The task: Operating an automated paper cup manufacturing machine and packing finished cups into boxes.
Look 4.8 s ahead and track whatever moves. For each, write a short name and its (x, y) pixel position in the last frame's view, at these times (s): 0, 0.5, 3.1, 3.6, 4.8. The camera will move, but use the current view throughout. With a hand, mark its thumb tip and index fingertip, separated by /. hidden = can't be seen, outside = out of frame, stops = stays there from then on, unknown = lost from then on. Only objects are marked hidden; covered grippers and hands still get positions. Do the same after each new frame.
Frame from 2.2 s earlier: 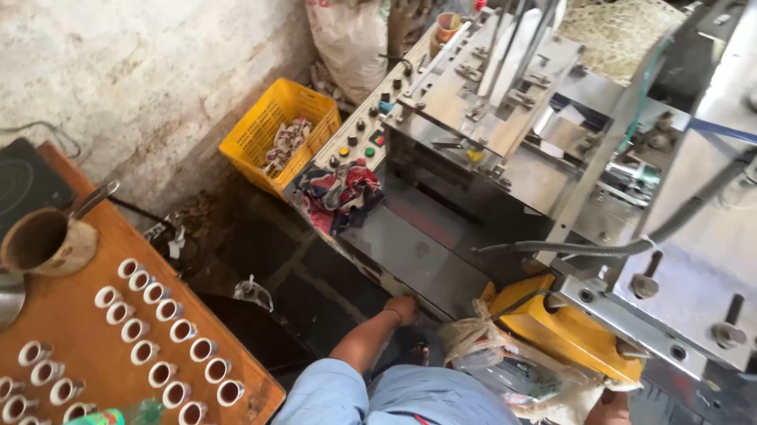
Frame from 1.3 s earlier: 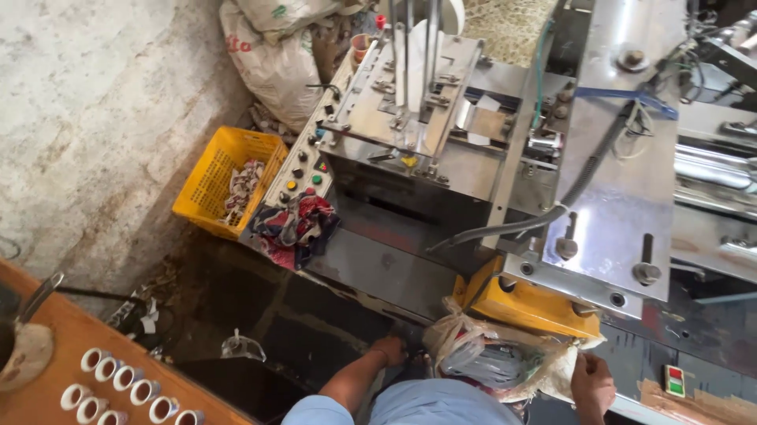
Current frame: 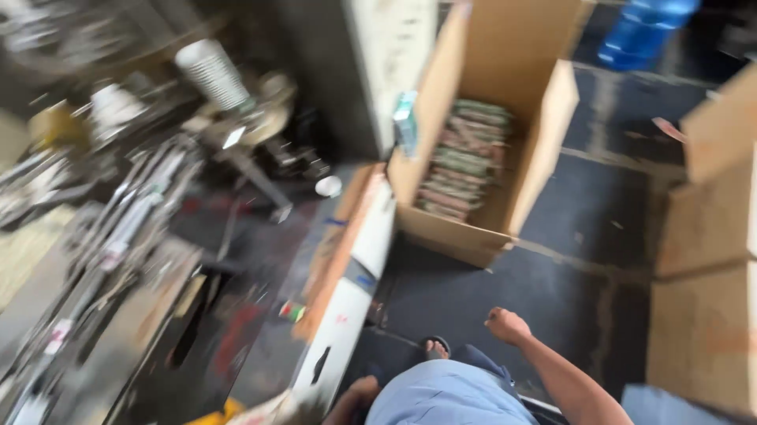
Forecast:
left hand: (392, 389)/(381, 389) (448, 304)/(446, 305) outside outside outside
right hand: (485, 322)/(490, 317) (547, 392)/(554, 397) outside outside outside

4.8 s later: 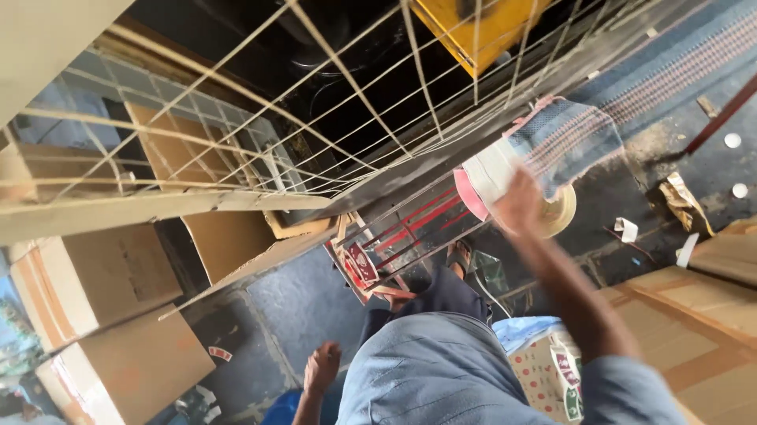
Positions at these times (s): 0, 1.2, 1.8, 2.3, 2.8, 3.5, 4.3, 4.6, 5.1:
stack of printed paper cup blanks: (485, 183) (478, 172) (465, 189) (237, 387) outside outside outside outside outside
left hand: (339, 346)/(337, 343) (326, 355)/(325, 351) (321, 380)/(319, 377) (204, 412)/(177, 379) outside outside outside outside outside
right hand: (499, 189)/(522, 163) (466, 201)/(510, 162) (454, 204)/(493, 171) (258, 379)/(257, 362) outside/(105, 413) outside outside outside outside

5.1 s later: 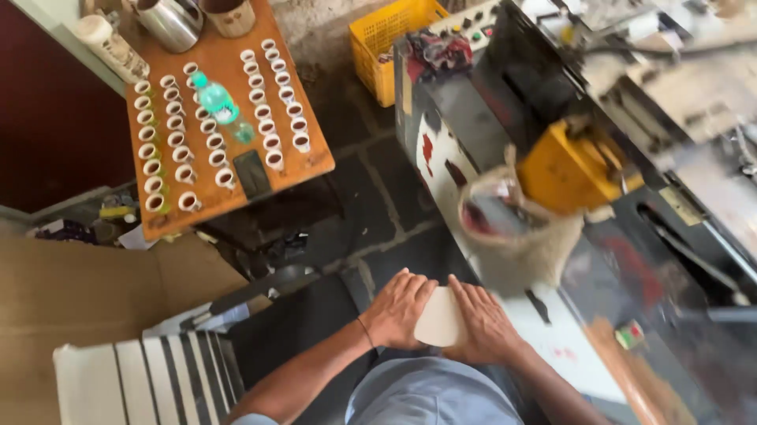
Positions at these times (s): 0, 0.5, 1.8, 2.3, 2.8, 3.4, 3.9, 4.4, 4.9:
stack of printed paper cup blanks: (440, 318) (451, 135) (486, 81) outside outside outside outside outside outside
left hand: (431, 334)/(435, 274) (435, 151)/(448, 113) (463, 81)/(503, 64) outside outside outside outside outside outside
right hand: (449, 348)/(452, 269) (456, 176)/(478, 132) (468, 109)/(515, 106) outside outside outside outside outside outside

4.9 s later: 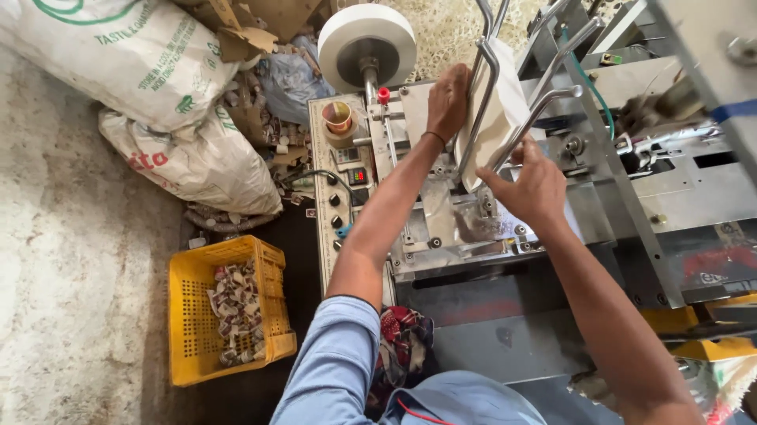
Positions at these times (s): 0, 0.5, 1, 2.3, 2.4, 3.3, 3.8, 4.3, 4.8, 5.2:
left hand: (459, 66)/(466, 87) (453, 73)/(461, 73) (411, 199)/(414, 167) outside outside outside outside outside outside outside
right hand: (479, 173)/(514, 149) (553, 371)/(570, 356) outside outside outside outside outside outside outside outside

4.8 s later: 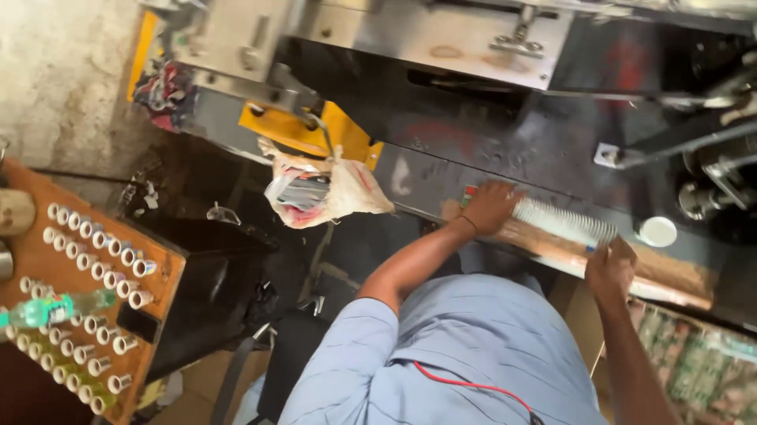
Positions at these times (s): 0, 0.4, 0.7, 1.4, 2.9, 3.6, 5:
long stack of nested paper cups: (558, 221) (552, 220) (561, 219) (526, 220) (557, 237) (557, 237) (528, 213)
short stack of paper cups: hidden hidden hidden (743, 259) outside stops
clear plastic sleeve with green print: hidden hidden hidden hidden outside (660, 332) (526, 245)
left hand: (506, 209)/(523, 192) (501, 215)/(518, 194) (526, 231)/(536, 200) (581, 253)/(595, 224) outside (657, 310)/(653, 309) (494, 207)/(499, 196)
right hand: (601, 244)/(615, 237) (602, 231)/(600, 224) (607, 228)/(607, 222) (651, 263)/(665, 254) outside (686, 338)/(678, 334) (563, 242)/(571, 213)

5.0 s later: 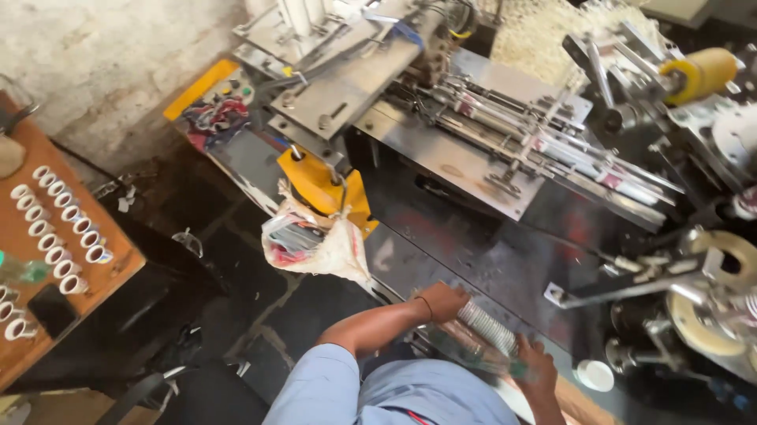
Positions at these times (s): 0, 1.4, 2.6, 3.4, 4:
long stack of nested paper cups: (483, 323) (552, 340) (525, 359) (496, 381) (462, 373)
clear plastic sleeve with green print: (475, 352) (553, 344) (527, 358) (494, 379) (459, 362)
left hand: (457, 307)/(462, 299) (531, 303)/(533, 303) (534, 390)/(537, 342) (469, 382)/(474, 371) (460, 320)/(464, 315)
right hand: (507, 360)/(518, 335) (536, 338)/(533, 336) (536, 378)/(543, 368) (502, 399)/(506, 396) (471, 326)/(462, 336)

